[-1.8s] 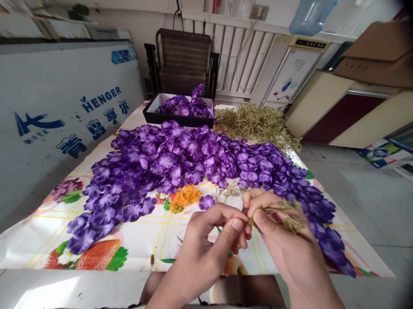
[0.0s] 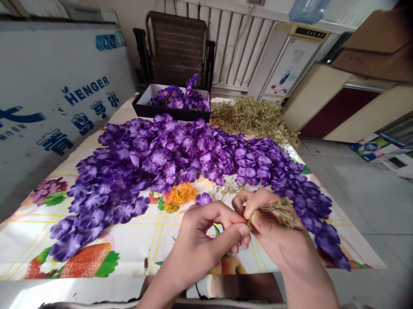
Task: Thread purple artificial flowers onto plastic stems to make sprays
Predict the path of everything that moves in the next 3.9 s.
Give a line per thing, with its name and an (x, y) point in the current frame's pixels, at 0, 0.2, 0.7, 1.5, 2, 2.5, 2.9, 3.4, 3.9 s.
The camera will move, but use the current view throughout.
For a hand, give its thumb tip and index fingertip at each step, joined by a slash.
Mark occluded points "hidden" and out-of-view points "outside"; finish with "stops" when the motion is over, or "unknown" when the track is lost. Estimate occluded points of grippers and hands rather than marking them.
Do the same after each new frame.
green plastic branched stem: (276, 212) (275, 212) (275, 215) (274, 213) (272, 216) (282, 223) (282, 222) (323, 217) (324, 217)
left hand: (252, 226)/(245, 238) (254, 228)/(246, 238) (255, 238)/(237, 231) (256, 230)/(220, 226) (250, 219)/(220, 217) (247, 221)/(244, 220) (236, 221)/(249, 213) (243, 223)/(271, 216) (247, 223)/(276, 218)
right hand: (255, 215)/(253, 222) (252, 214)/(253, 223) (251, 215)/(251, 232) (254, 212)/(254, 229) (252, 215)/(247, 232) (251, 208)/(245, 217) (252, 208)/(249, 216) (286, 202)/(281, 216) (283, 203)/(284, 217)

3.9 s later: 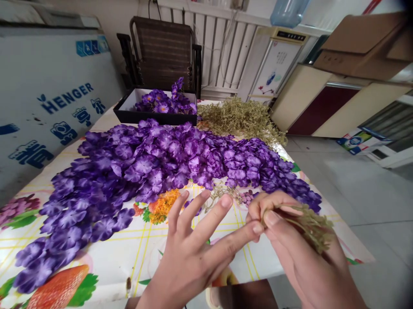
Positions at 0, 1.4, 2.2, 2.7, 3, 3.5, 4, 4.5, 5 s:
green plastic branched stem: (306, 225) (298, 220) (297, 223) (296, 222) (297, 223) (299, 226) (266, 234) (257, 241) (262, 249)
left hand: (231, 234)/(259, 228) (228, 239)/(261, 234) (227, 234)/(264, 240) (226, 234)/(264, 240) (221, 231)/(265, 239) (215, 237)/(258, 237) (220, 230)/(231, 232) (210, 241)/(224, 239) (220, 234)/(228, 248)
right hand: (265, 211)/(265, 228) (261, 210)/(262, 228) (256, 215)/(262, 237) (260, 220)/(264, 240) (261, 218)/(265, 239) (260, 217)/(267, 241) (235, 220)/(233, 231) (227, 231)/(225, 243) (223, 237)/(226, 254)

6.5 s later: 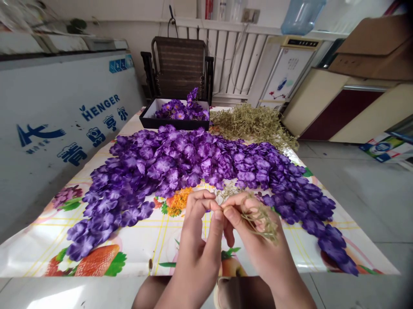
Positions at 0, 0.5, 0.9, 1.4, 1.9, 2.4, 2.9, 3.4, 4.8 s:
green plastic branched stem: (258, 220) (312, 197) (333, 201) (335, 201) (317, 203) (312, 200) (314, 211) (297, 219) (294, 197)
left hand: (219, 210)/(227, 220) (256, 251)/(261, 244) (258, 245)/(264, 244) (262, 246)/(269, 241) (273, 254)/(274, 243) (273, 252)/(275, 245) (270, 253)/(276, 245) (274, 255)/(274, 248) (275, 256)/(274, 252)
right hand: (224, 204)/(223, 218) (272, 194)/(275, 206) (284, 195)/(289, 208) (285, 191)/(287, 203) (275, 193)/(272, 208) (272, 195)/(272, 210) (272, 200)/(282, 214) (276, 206)/(284, 222) (266, 195)/(268, 211)

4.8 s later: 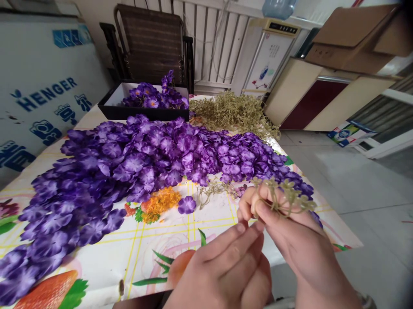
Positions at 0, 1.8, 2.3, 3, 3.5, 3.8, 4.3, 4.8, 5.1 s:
green plastic branched stem: (284, 197) hidden (228, 215) (204, 200) stops
small green plastic stem piece: hidden hidden hidden hidden (192, 218) (192, 221) (203, 233) (207, 234) (201, 220)
left hand: (265, 272)/(262, 261) (202, 212)/(204, 233) (207, 226)/(211, 246) (192, 205)/(190, 222) (188, 213)/(190, 233) (189, 216)/(190, 235) (198, 229)/(199, 251) (202, 228)/(203, 249) (200, 216)/(205, 235)

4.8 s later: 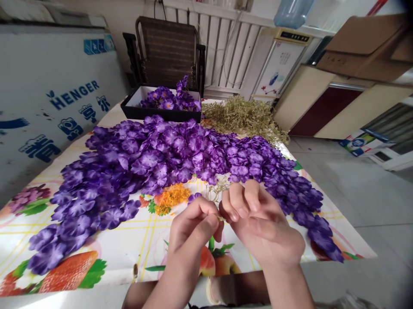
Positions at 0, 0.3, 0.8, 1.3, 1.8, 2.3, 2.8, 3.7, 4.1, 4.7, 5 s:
small green plastic stem piece: (221, 218) (216, 206) (218, 215) (219, 214) (217, 214) (218, 215) (218, 218) (221, 226) stops
left hand: (217, 212)/(217, 231) (215, 203)/(219, 220) (213, 206)/(215, 225) (215, 206)/(217, 227) (215, 207)/(216, 232) (217, 208)/(215, 232) (217, 211)/(212, 236) (224, 220)/(210, 241) (224, 223)/(215, 241) stops
right hand: (248, 223)/(257, 219) (220, 214)/(220, 215) (222, 218)/(219, 220) (222, 218)/(218, 220) (221, 220)/(217, 221) (221, 219)/(218, 222) (220, 222)/(218, 227) (220, 229)/(220, 230) (222, 230)/(222, 232) (223, 224)/(222, 230) (223, 224)/(223, 229)

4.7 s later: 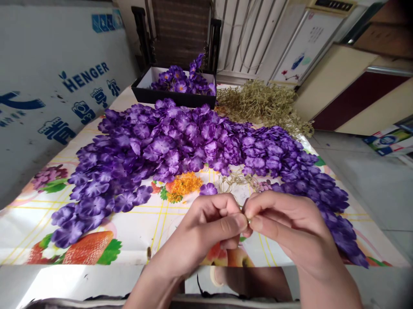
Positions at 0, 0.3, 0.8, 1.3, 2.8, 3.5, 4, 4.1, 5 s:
small green plastic stem piece: (248, 221) (248, 220) (248, 213) (245, 203) (238, 196) (236, 194) (240, 198) (242, 198) (232, 193)
left hand: (251, 218)/(240, 235) (252, 216)/(239, 233) (254, 211)/(239, 230) (245, 198)/(237, 220) (237, 198)/(239, 214) (239, 195)/(240, 205) (236, 197)/(239, 204) (240, 197)/(241, 206) (231, 191)/(232, 204)
right hand: (248, 218)/(249, 225) (248, 217)/(249, 224) (248, 205)/(244, 213) (247, 200)/(246, 210) (244, 194)/(240, 198) (241, 192)/(235, 196) (250, 193)/(252, 182) (249, 192)/(251, 181) (241, 197)/(232, 192)

